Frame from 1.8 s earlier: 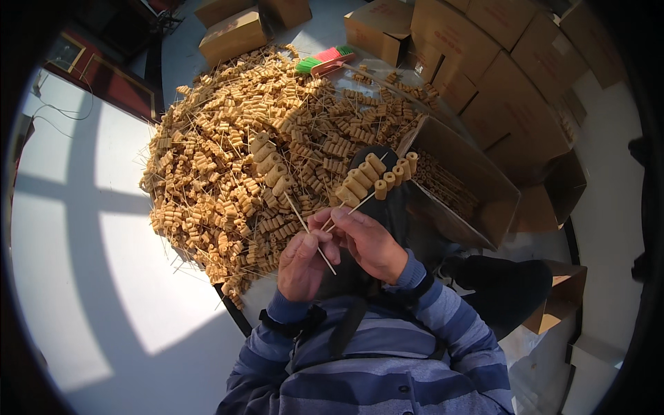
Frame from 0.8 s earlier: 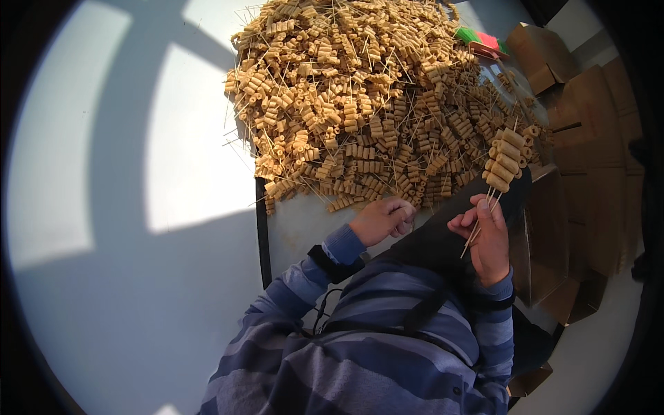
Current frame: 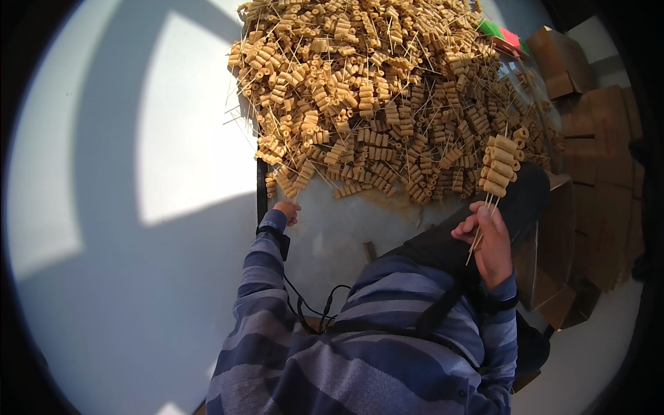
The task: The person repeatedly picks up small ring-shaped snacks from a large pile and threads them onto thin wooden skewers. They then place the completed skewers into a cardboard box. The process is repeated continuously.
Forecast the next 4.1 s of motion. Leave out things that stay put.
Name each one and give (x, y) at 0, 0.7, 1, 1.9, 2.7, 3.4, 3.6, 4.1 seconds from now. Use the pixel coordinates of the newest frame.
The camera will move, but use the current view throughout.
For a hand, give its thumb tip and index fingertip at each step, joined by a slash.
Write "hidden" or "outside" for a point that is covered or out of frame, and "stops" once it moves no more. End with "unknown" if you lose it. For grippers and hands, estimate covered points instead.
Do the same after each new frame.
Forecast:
bunch of ring snack skewers: (501, 165) (503, 167) (497, 167) (496, 170) (509, 174) (549, 244) (549, 247) (561, 260)
small bunch of ring snack skewers: (290, 182) (272, 167) (276, 161) (276, 160) (522, 176) hidden hidden hidden
left hand: (297, 207)/(300, 208) (287, 178)/(291, 177) (307, 181)/(300, 182) (297, 165)/(305, 167) (456, 207)/(459, 214) (491, 295)/(491, 292) (477, 307)/(477, 304) (550, 271)/(555, 249)
right hand: (486, 206)/(471, 206) (488, 209)/(473, 209) (485, 209)/(470, 211) (482, 212)/(469, 213) (488, 219)/(470, 216) (532, 273)/(527, 257) (529, 280)/(527, 270) (531, 287)/(525, 278)

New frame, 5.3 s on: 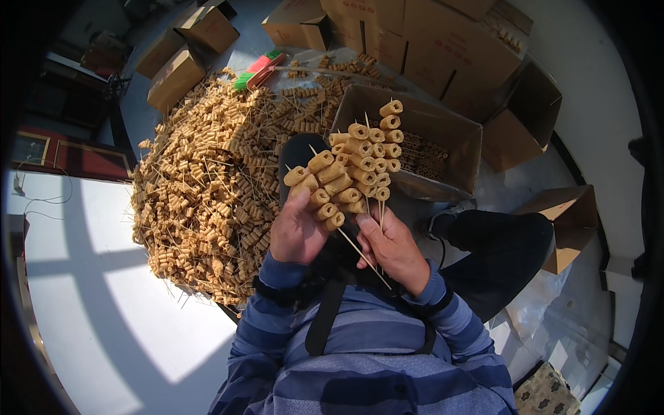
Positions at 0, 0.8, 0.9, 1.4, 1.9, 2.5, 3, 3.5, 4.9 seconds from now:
bunch of ring snack skewers: (348, 171) (346, 174) (345, 174) (334, 179) (331, 182) (305, 190) (318, 188) (314, 197) (321, 199)
single ring snack skewer: hidden hidden hidden hidden hidden (393, 132) (374, 142) (361, 183) (363, 152)
left hand: (302, 188)/(325, 168) (293, 184)/(317, 163) (291, 185)/(318, 165) (277, 178)/(305, 160) (277, 183)/(311, 163) (270, 181)/(310, 154) (279, 185)/(315, 159) (278, 187)/(316, 166) (273, 185)/(326, 168)
right hand: (364, 216)/(355, 218) (353, 222)/(347, 228) (352, 223)/(346, 229) (357, 225)/(343, 239) (351, 228)/(337, 237) (378, 205)/(365, 213) (365, 222)/(353, 240) (362, 221)/(355, 235) (367, 219)/(352, 233)

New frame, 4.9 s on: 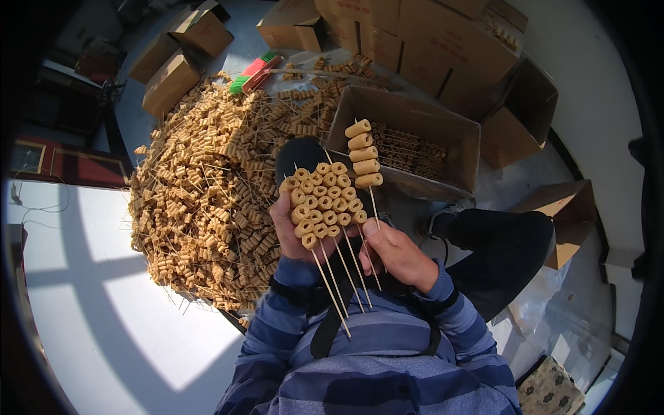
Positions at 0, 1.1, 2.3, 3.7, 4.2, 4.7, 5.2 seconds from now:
bunch of ring snack skewers: (324, 203) (374, 194) (453, 153) (442, 165) (441, 169) (445, 171) (444, 174)
single ring snack skewer: (364, 155) (355, 133) (539, 128) (525, 124) (522, 123) stops
left hand: (274, 191)/(328, 172) (332, 208)/(354, 179) (417, 182)/(430, 157) (405, 175)/(427, 164) (407, 186)/(425, 170) (410, 192)/(433, 173) (417, 193)/(431, 175)
right hand: (371, 222)/(355, 237) (349, 237)/(365, 228) (536, 172)/(531, 181) (521, 175)/(521, 180) (517, 175)/(518, 178) stops

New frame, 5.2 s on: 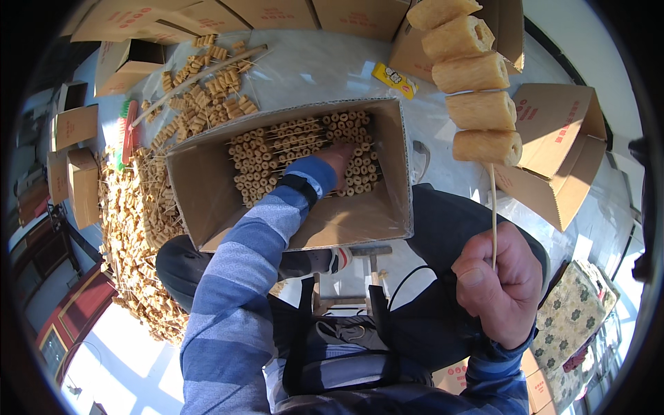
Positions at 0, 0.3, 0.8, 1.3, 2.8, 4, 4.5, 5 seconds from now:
single ring snack skewer: (472, 78) (444, 80) (427, 90) (407, 94) (365, 122) (253, 154) (287, 145) (287, 138)
single ring snack skewer: hidden (251, 213) (251, 213) hidden (261, 209) hidden hidden (136, 258)
left hand: (342, 186)/(353, 147) (340, 182)/(348, 143) (330, 159)/(330, 144) (299, 151)/(307, 138) (262, 192)/(261, 175) (249, 193)/(249, 190) (251, 196)/(249, 190) (247, 184)/(249, 166)
right hand: (454, 269)/(462, 267) (453, 244)/(446, 251) (442, 236)/(435, 244) (430, 240)/(427, 246) (401, 239)/(408, 242) (308, 190)/(332, 189) (333, 166)/(348, 161) (276, 182)/(280, 167)

